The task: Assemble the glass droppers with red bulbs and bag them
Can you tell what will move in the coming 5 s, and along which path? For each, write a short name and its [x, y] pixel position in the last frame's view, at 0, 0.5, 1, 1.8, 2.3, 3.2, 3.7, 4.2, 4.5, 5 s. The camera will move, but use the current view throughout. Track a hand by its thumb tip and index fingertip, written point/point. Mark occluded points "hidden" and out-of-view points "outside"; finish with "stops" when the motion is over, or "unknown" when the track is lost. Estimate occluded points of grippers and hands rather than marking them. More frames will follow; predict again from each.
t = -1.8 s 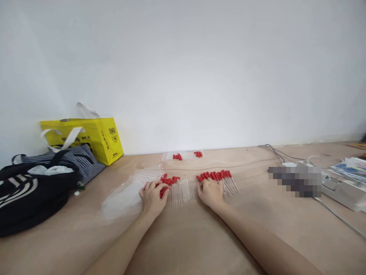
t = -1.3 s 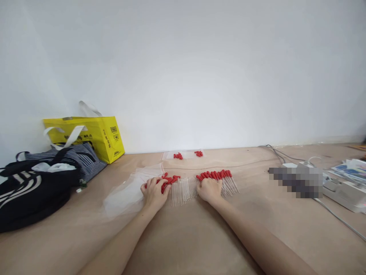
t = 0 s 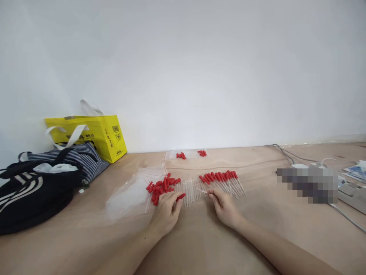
red rubber bulb: [181, 197] [182, 200] [182, 200] [187, 210] [183, 205] [201, 177] hidden hidden hidden hidden
glass dropper tube: [204, 192] [197, 198] [194, 200] [195, 209] [194, 205] [208, 184] hidden hidden hidden hidden
left hand: [180, 201]/[185, 196] [184, 202]/[186, 200] [185, 201]/[187, 202] [190, 210]/[192, 215] [187, 206]/[187, 207] [179, 199]/[181, 192] [179, 200]/[181, 196] [172, 192]/[173, 191] [174, 187]/[175, 186] [180, 179]/[179, 182]
right hand: [211, 194]/[206, 196] [204, 201]/[201, 205] [203, 203]/[195, 203] [203, 210]/[199, 214] [201, 205]/[198, 205] [209, 186]/[207, 186] [206, 186]/[208, 189] [206, 185]/[207, 189] [205, 186]/[207, 190] [212, 189]/[217, 199]

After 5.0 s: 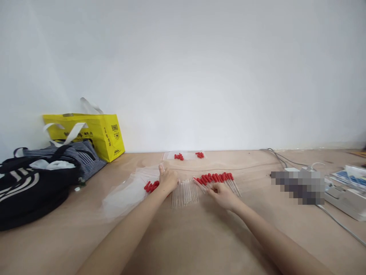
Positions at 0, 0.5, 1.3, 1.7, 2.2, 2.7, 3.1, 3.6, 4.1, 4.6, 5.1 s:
red rubber bulb: hidden hidden [178, 198] [179, 196] [181, 206] [183, 213] [194, 179] hidden hidden hidden hidden
glass dropper tube: [201, 186] [194, 208] [198, 192] [192, 197] [190, 205] [192, 212] [203, 188] hidden hidden hidden hidden
left hand: [177, 179]/[176, 182] [177, 180]/[178, 185] [179, 200]/[176, 201] [180, 200]/[182, 195] [184, 206]/[185, 209] [186, 213]/[188, 216] [180, 202]/[180, 189] [177, 202]/[178, 194] [174, 201]/[175, 196] [165, 177]/[163, 177] unknown
right hand: [209, 190]/[213, 199] [208, 207]/[210, 208] [205, 196]/[199, 193] [198, 202]/[190, 198] [204, 208]/[194, 209] [200, 210]/[194, 214] [207, 192]/[203, 191] [211, 183]/[211, 184] [199, 184]/[202, 188] [203, 185]/[203, 186] [206, 185]/[203, 187]

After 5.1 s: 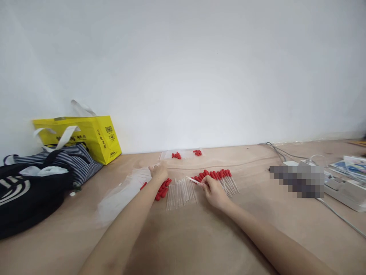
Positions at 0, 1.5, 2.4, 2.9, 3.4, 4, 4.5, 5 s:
red rubber bulb: hidden [178, 198] [180, 209] [180, 210] [180, 207] hidden hidden hidden
glass dropper tube: [196, 181] [190, 196] [192, 207] [191, 208] [191, 207] hidden hidden hidden
right hand: [203, 184]/[201, 186] [200, 200]/[192, 197] [198, 208]/[196, 213] [195, 206]/[194, 214] [197, 204]/[195, 207] [202, 183]/[204, 186] [195, 188]/[199, 192] [205, 195]/[200, 195]

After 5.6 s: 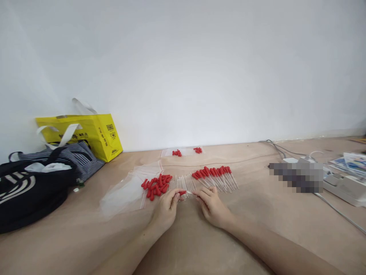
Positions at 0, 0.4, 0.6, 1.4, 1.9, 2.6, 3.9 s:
red rubber bulb: [182, 193] [181, 197] [182, 199] [186, 205] [190, 178] hidden hidden
glass dropper tube: [192, 193] [191, 196] [191, 199] [192, 204] [199, 184] hidden hidden
left hand: [179, 194]/[185, 193] [184, 197]/[187, 196] [184, 198]/[187, 200] [189, 204]/[190, 209] [174, 188]/[173, 177] [164, 186]/[160, 186] [165, 188]/[164, 190]
right hand: [200, 199]/[190, 193] [199, 201]/[189, 196] [200, 202]/[191, 202] [200, 204]/[193, 208] [205, 188]/[198, 185] [200, 178]/[201, 180] [207, 189]/[204, 191]

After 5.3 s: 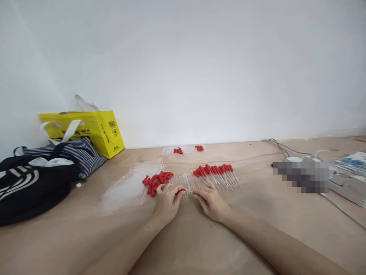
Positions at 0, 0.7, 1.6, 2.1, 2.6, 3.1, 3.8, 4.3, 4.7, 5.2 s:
red rubber bulb: [180, 192] [185, 201] [219, 164] hidden hidden hidden hidden hidden hidden hidden
glass dropper tube: [191, 192] [193, 199] [224, 172] hidden hidden hidden hidden hidden hidden hidden
red rubber bulb: hidden hidden hidden hidden hidden hidden [184, 191] [182, 195] [187, 199] [187, 197]
glass dropper tube: hidden hidden hidden hidden hidden [193, 172] [195, 190] [194, 195] stops
left hand: [183, 191]/[185, 192] [189, 199]/[189, 204] [164, 184]/[164, 177] [164, 185]/[163, 180] [164, 183]/[163, 182] [163, 179]/[164, 181] [183, 192]/[187, 193] [186, 194]/[187, 196] [189, 199]/[190, 204] [189, 197]/[189, 202]
right hand: [198, 195]/[192, 196] [201, 200]/[194, 203] [226, 174]/[223, 174] [219, 175]/[218, 176] [197, 176]/[199, 178] [199, 174]/[199, 176] [203, 194]/[195, 191] [203, 198]/[195, 199] [206, 200]/[198, 203] [199, 198]/[195, 200]

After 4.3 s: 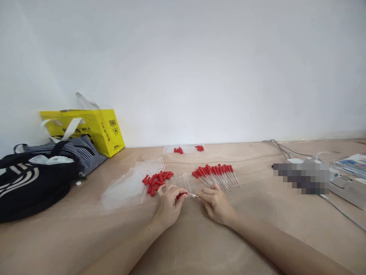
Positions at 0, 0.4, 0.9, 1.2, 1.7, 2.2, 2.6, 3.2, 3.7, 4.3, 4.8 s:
red rubber bulb: [182, 195] [187, 199] [187, 197] [185, 198] [212, 161] hidden hidden hidden hidden hidden hidden
glass dropper tube: [194, 196] [195, 199] [195, 197] [193, 197] [220, 169] hidden hidden hidden hidden hidden hidden
red rubber bulb: hidden hidden hidden hidden hidden hidden hidden [172, 192] [184, 195] stops
glass dropper tube: hidden hidden hidden hidden hidden hidden hidden [193, 172] [197, 194] [196, 194] [194, 197]
left hand: [186, 194]/[187, 196] [189, 199]/[190, 204] [189, 197]/[189, 202] [187, 198]/[186, 204] [167, 184]/[165, 174] [164, 184]/[161, 182] [162, 180]/[163, 182] [177, 192]/[177, 193] [185, 196]/[189, 194] [185, 195]/[189, 193] [186, 197]/[190, 197]
right hand: [203, 198]/[195, 199] [206, 200]/[198, 203] [199, 198]/[195, 200] [203, 197]/[195, 200] [221, 171]/[219, 173] [220, 174]/[220, 177] [194, 178]/[197, 180] [196, 175]/[198, 177] [205, 196]/[200, 197] [204, 197]/[199, 198] [203, 198]/[198, 201]

